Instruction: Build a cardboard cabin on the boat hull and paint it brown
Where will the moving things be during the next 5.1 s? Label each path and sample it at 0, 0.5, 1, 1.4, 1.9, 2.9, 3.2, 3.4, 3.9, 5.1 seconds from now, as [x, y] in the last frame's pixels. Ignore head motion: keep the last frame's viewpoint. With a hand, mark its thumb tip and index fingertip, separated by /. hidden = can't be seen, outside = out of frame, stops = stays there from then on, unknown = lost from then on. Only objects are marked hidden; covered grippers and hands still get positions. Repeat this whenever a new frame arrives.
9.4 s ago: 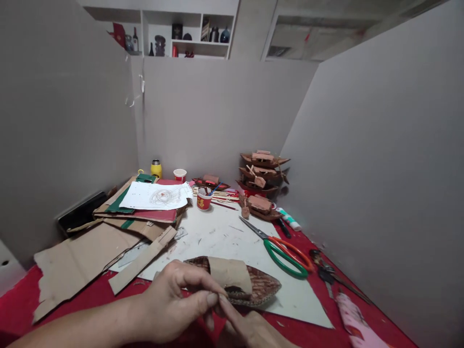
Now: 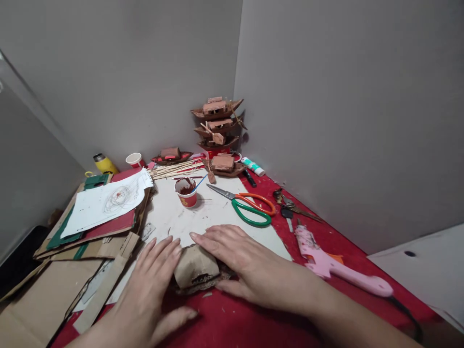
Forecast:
boat hull with unpainted cardboard cabin: [197, 269] [198, 270] [197, 272] [195, 272] [197, 273] [196, 274] [195, 276] [196, 277] [195, 287] [184, 247]
left hand: [187, 304]/[182, 253] [194, 294]/[193, 247] [193, 292]/[191, 247] [194, 295]/[185, 239] [193, 293]/[187, 240] [184, 300]/[185, 241] [186, 302]/[185, 242] [182, 303]/[178, 241] [174, 287]/[183, 260] [169, 265]/[171, 245]
right hand: [216, 280]/[192, 237] [213, 283]/[189, 240] [215, 285]/[189, 243] [215, 287]/[189, 244] [215, 288]/[188, 244] [215, 286]/[187, 243] [215, 285]/[188, 246] [216, 279]/[189, 247] [215, 287]/[187, 254] [220, 246]/[212, 218]

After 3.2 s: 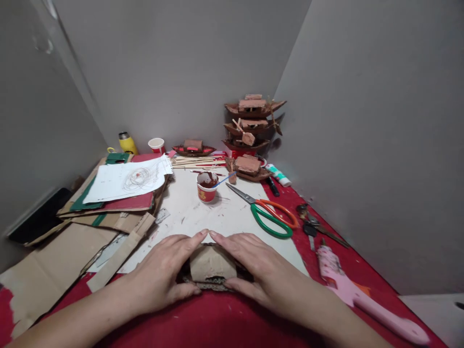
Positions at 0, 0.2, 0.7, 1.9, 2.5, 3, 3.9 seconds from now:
boat hull with unpainted cardboard cabin: [212, 267] [212, 267] [208, 277] [199, 236] [207, 243] [211, 255] [209, 249]
left hand: [197, 289]/[207, 231] [196, 288]/[199, 229] [186, 272]/[197, 249] [184, 249]/[186, 232] [193, 255]/[194, 237] [198, 280]/[191, 225] [194, 266]/[198, 229]
right hand: [229, 280]/[211, 236] [230, 275]/[211, 237] [227, 282]/[205, 244] [248, 244]/[243, 213] [233, 232]/[237, 209] [227, 237]/[234, 214] [229, 242]/[232, 213]

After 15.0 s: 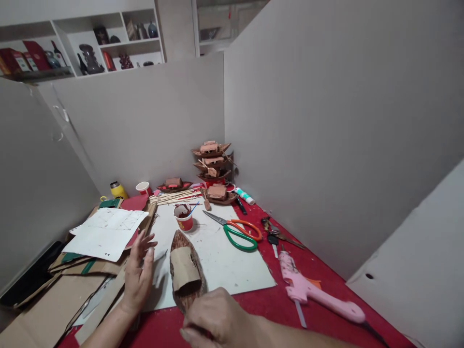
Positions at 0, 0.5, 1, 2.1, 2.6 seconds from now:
left hand: [152, 249]/[146, 230] [160, 248]/[155, 233] [166, 250]/[165, 242] [168, 255]/[172, 252] [170, 257]/[174, 263]
right hand: [184, 332]/[188, 340] [184, 346]/outside outside [189, 303]/[192, 249] [189, 307]/[191, 247]

